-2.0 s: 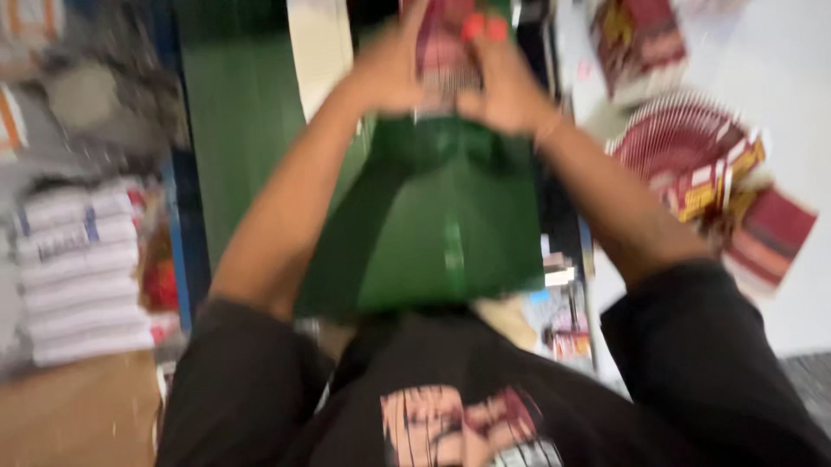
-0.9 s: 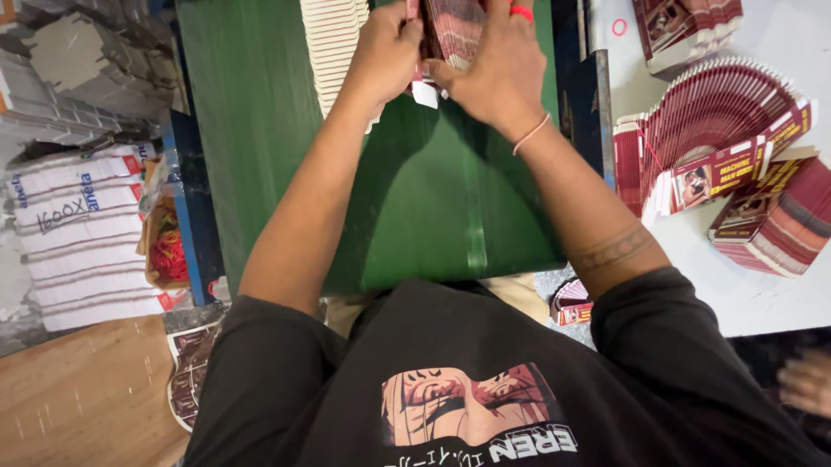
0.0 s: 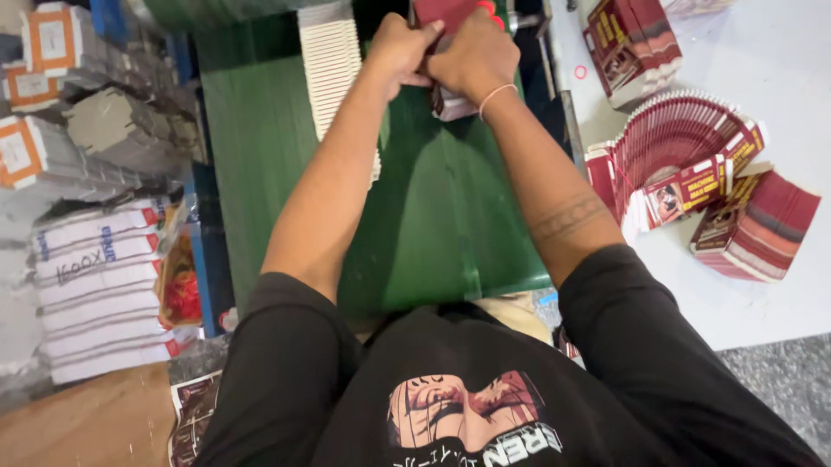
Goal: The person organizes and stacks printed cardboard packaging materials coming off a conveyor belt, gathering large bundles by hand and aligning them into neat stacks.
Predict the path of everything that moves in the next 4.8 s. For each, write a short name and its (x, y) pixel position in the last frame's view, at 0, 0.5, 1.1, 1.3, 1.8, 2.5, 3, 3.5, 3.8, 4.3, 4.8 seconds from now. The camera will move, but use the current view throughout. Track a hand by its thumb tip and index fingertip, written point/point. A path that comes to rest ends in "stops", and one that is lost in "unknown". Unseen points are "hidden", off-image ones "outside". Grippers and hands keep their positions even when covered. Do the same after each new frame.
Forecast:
bundle of maroon printed cartons: (448, 45) (445, 260) (448, 324) (449, 328) (448, 322) (451, 311) (458, 318) (454, 335) (451, 328) (443, 283) (449, 260)
left hand: (442, 30)/(432, 46) (452, 256)/(436, 225) (434, 290)/(446, 272) (431, 288)/(447, 268) (418, 301)/(430, 282) (412, 283)/(432, 269) (421, 284)/(435, 285) (420, 296)/(428, 297) (416, 289)/(429, 283) (319, 234)/(318, 235) (421, 267)/(455, 247)
right hand: (428, 59)/(474, 35) (454, 286)/(452, 234) (512, 352)/(455, 330) (512, 351)/(447, 314) (509, 341)/(443, 305) (514, 336)/(446, 295) (514, 321)/(444, 268) (504, 334)/(428, 287) (519, 343)/(446, 305) (479, 330)/(442, 251) (446, 306)/(455, 239)

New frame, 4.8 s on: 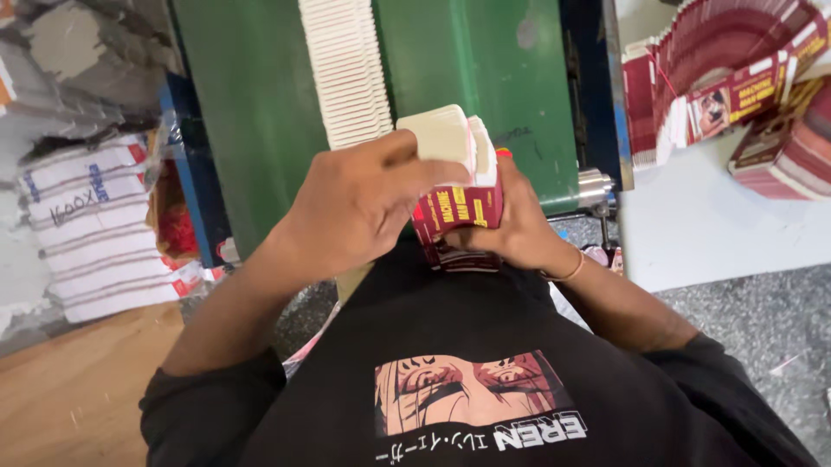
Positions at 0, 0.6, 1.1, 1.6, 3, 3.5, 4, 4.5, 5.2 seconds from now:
bundle of maroon printed cartons: (457, 188) (538, 125) (761, 232) hidden (736, 233) stops
bundle of maroon printed cartons: (345, 71) (345, 71) (345, 71) (345, 71) (409, 50) outside (451, 157) (441, 185) (468, 239)
left hand: (419, 195)/(464, 170) (496, 189)/(470, 201) (465, 236)/(474, 227) (354, 234)/(322, 203) (426, 158)/(391, 67) outside (439, 188)/(452, 76) (419, 81)/(439, 78) (438, 209)/(456, 186)
right hand: (448, 239)/(462, 160) (545, 136)/(527, 127) (722, 247)/(775, 237) unknown

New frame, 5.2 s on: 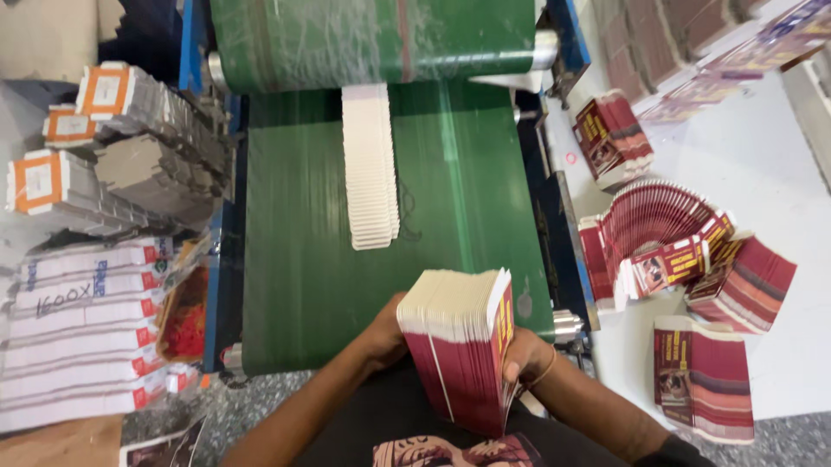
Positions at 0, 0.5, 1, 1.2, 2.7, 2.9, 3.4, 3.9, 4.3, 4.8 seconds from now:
bundle of maroon printed cartons: (460, 348) (452, 300) (468, 267) (484, 251) (733, 308) stops
few loose flat cartons: (506, 82) hidden hidden hidden (498, 154) (522, 227) (413, 285) (371, 304) (453, 272) (386, 306)
bundle of maroon printed cartons: (370, 166) (370, 166) (370, 166) (370, 166) (370, 166) (370, 166) (370, 166) (370, 166) (370, 166) (334, 229)
left hand: (438, 315)/(453, 297) (372, 292)/(396, 231) (462, 310)/(456, 296) (477, 292)/(461, 296) (491, 191)/(489, 191) (513, 279)/(509, 273) (419, 284)/(414, 271) (356, 282)/(355, 272) (405, 301)/(341, 254) (382, 297)/(341, 268)
right hand: (515, 374)/(449, 333) (471, 343)/(458, 259) (484, 286)/(472, 270) (506, 254)/(492, 249) unknown

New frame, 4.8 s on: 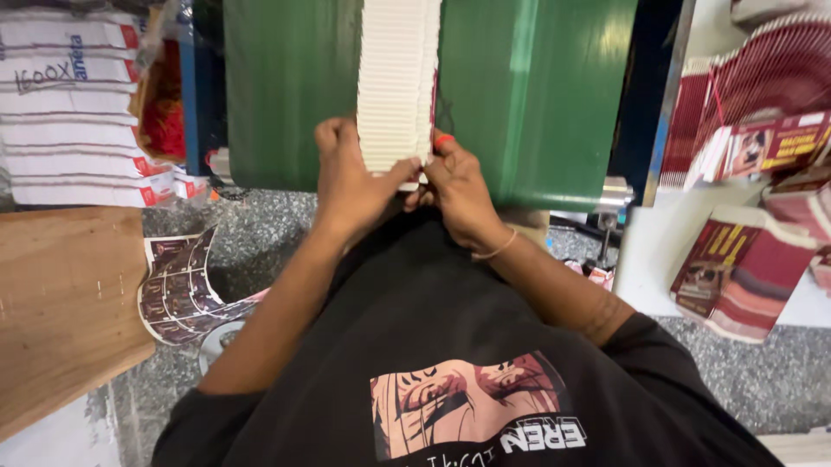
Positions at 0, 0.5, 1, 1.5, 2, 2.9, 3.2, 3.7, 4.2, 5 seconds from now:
few loose flat cartons: (418, 175) (422, 217) (408, 208) hidden hidden hidden hidden hidden hidden hidden
bundle of maroon printed cartons: (397, 88) (418, 81) (401, 81) (391, 30) (388, 61) outside outside outside outside (546, 313)
left hand: (413, 160)/(362, 111) (422, 161)/(381, 118) (411, 170)/(370, 113) (411, 98)/(373, 50) (393, 59)/(398, 9) outside outside outside outside (508, 222)/(523, 170)
right hand: (425, 156)/(417, 134) (449, 195)/(439, 191) (443, 188)/(427, 167) outside (409, 46)/outside outside outside (520, 45)/outside outside (596, 298)/(534, 205)

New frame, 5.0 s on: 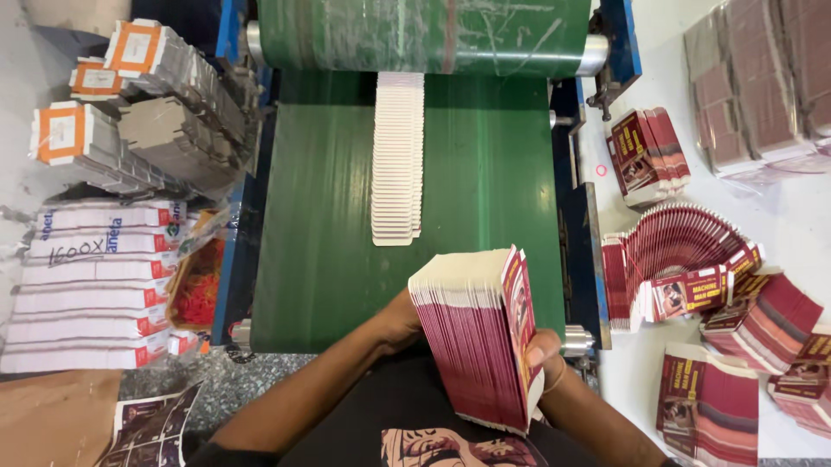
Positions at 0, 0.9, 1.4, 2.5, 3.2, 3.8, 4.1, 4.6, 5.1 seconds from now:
bundle of maroon printed cartons: (478, 337) (478, 289) (492, 251) (482, 260) (539, 283) (629, 305) (708, 375) (726, 434) (726, 434)
left hand: (460, 306)/(468, 272) (450, 292)/(475, 281) (465, 306)/(446, 309) (453, 291)/(461, 248) (488, 320)/(486, 235) (485, 329)/(485, 254) (477, 322)/(489, 274) (369, 270)/(363, 250) (359, 343)/(320, 307)
right hand: (532, 352)/(476, 290) (472, 338)/(475, 274) (503, 267)/(480, 254) (499, 311)/(510, 249) (577, 305)/(592, 256) (581, 356)/(638, 324) (675, 400)/(733, 407) (582, 303)/(571, 287) (382, 203)/(389, 162)

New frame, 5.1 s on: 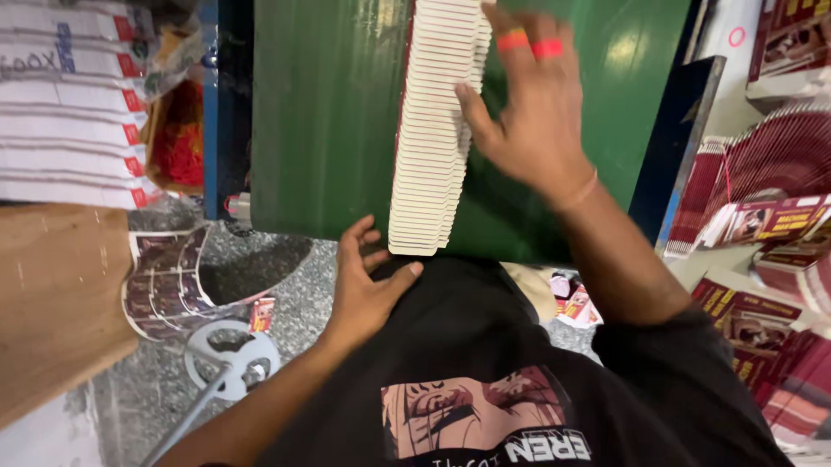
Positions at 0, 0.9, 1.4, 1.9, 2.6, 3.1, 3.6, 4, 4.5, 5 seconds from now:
bundle of maroon printed cartons: (436, 130) (420, 221) (558, 42) (567, 21) (601, 17) (563, 194) (532, 296) (526, 321) (530, 300) (525, 278)
left hand: (415, 269)/(368, 217) (413, 234)/(397, 163) (555, 82)/(584, 2) outside outside (518, 152)/(533, 143) (515, 252)/(531, 213) (498, 278)/(502, 274) (467, 236)/(489, 236) (509, 310)/(568, 273)
right hand: (473, 95)/(497, 22) (428, 214)/(449, 161) unknown

